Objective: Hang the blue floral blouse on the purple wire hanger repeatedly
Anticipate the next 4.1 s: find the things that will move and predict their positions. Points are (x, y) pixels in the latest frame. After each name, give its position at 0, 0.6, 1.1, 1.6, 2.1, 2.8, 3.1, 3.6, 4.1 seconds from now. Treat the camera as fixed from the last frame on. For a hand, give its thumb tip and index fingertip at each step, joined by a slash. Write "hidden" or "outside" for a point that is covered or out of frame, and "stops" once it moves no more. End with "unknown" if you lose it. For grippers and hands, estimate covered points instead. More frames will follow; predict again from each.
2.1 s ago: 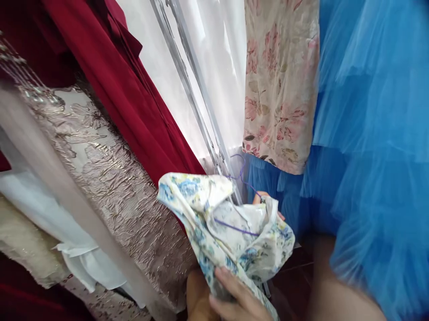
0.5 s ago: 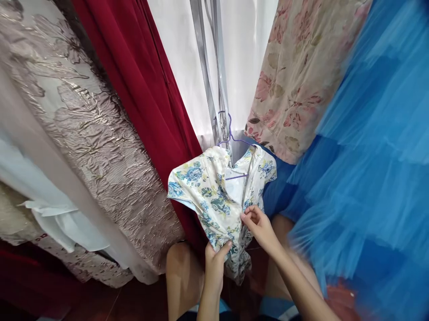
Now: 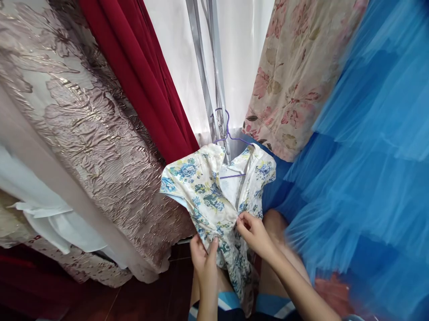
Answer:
blue floral blouse: (221, 207) (231, 199) (227, 200) (238, 200) (229, 183) (256, 197) (253, 203) (263, 227) (246, 227)
left hand: (217, 239)/(204, 232) (236, 241)/(240, 245) (254, 247)/(261, 255) (239, 161)/(241, 156) (186, 143)/(186, 146) (243, 189)/(244, 193) (237, 187)/(244, 189) (239, 212)/(244, 217) (204, 225)/(201, 230)
right hand: (238, 222)/(239, 228) (245, 220)/(243, 223) (246, 147)/(245, 148) (246, 157)/(245, 162) (243, 183)/(245, 187) (237, 220)/(230, 207) (249, 210)/(242, 207) (267, 240)/(260, 229) (261, 182)/(252, 164)

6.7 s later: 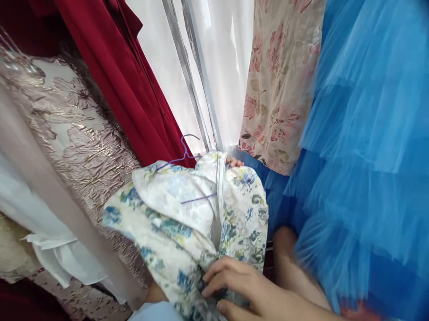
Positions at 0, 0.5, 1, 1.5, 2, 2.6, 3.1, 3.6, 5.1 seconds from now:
blue floral blouse: (198, 227) (209, 239) (214, 237) (220, 221) (220, 220) (226, 217) (221, 211) (245, 229) (213, 233)
right hand: (223, 313)/(202, 300) (236, 261)/(237, 256) (240, 267)/(248, 286) (236, 234)/(238, 242) (225, 173)/(225, 180) (224, 187)/(226, 194) (235, 212)/(235, 216) (234, 227)/(232, 214) (238, 193)/(243, 197)

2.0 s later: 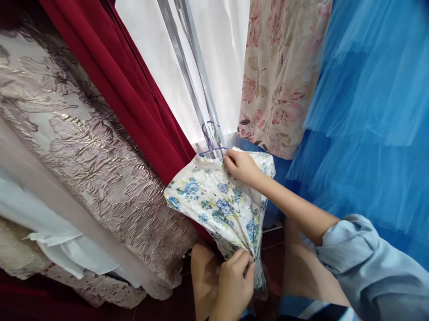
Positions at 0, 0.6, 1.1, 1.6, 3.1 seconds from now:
blue floral blouse: (225, 205) (231, 202) (226, 197) (249, 213) (218, 218)
left hand: (251, 263)/(255, 272) (221, 165)/(223, 169) (167, 157)/(173, 161) (211, 197)/(212, 199) (165, 179)/(171, 177)
right hand: (227, 159)/(228, 166) (227, 173)/(229, 179) (239, 197)/(239, 201) (239, 211)/(236, 200) (241, 179)/(246, 183)

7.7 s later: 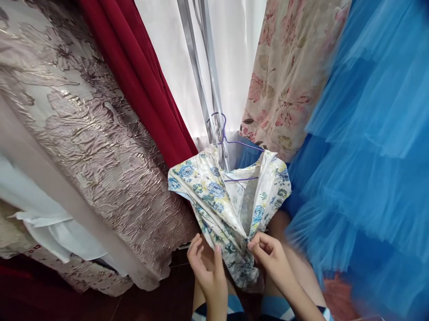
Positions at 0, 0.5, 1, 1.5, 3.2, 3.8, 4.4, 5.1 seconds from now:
blue floral blouse: (228, 212) (231, 206) (231, 199) (235, 188) (262, 215) (244, 228) (230, 215) (224, 212)
left hand: (220, 246)/(207, 237) (246, 246)/(246, 240) (252, 248)/(253, 247) (231, 203)/(229, 190) (244, 201)/(246, 184) (211, 221)/(212, 227) (181, 213)/(184, 209) (198, 160)/(194, 163)
right hand: (248, 241)/(256, 255) (248, 240)/(251, 253) (230, 171)/(232, 178) (232, 162)/(235, 168) (243, 199)/(238, 200) (258, 177)/(257, 176) (254, 169)/(253, 171) (248, 180)/(245, 182)

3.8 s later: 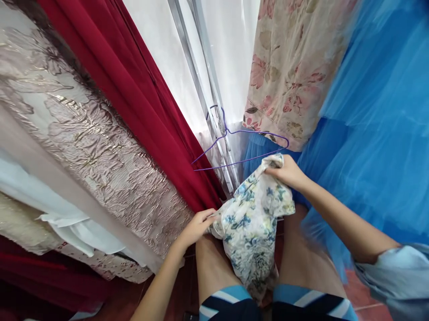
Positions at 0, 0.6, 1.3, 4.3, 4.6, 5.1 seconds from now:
blue floral blouse: (251, 223) (236, 211) (230, 208) (217, 214) (224, 207) (223, 202)
left hand: (218, 217)/(219, 223) (187, 210)/(190, 206) (200, 156)/(196, 159) (233, 243)/(235, 234) (236, 248)/(233, 239) (244, 249)/(241, 238)
right hand: (264, 170)/(263, 169) (259, 162)/(258, 164) (253, 174)/(251, 176) (241, 231)/(244, 241) (238, 244)/(239, 244) (243, 228)/(244, 239)

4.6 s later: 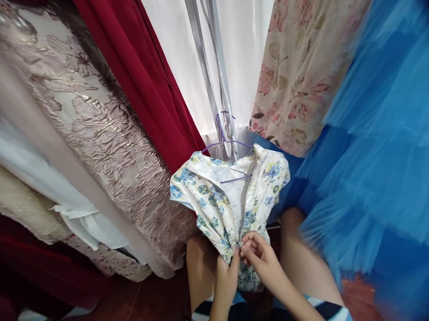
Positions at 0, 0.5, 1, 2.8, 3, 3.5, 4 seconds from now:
blue floral blouse: (228, 207) (227, 202) (230, 200) (256, 208) (271, 231) (269, 243) (238, 224)
left hand: (238, 248)/(236, 240) (247, 249)/(244, 239) (238, 245)/(232, 237) (214, 180)/(212, 186) (251, 182)/(250, 191) (255, 233)/(255, 219) (188, 215)/(188, 223)
right hand: (242, 244)/(242, 244) (247, 228)/(247, 239) (230, 150)/(227, 154) (243, 222)/(239, 213) (241, 217)/(239, 212) (274, 201)/(266, 193) (265, 170)/(262, 163)

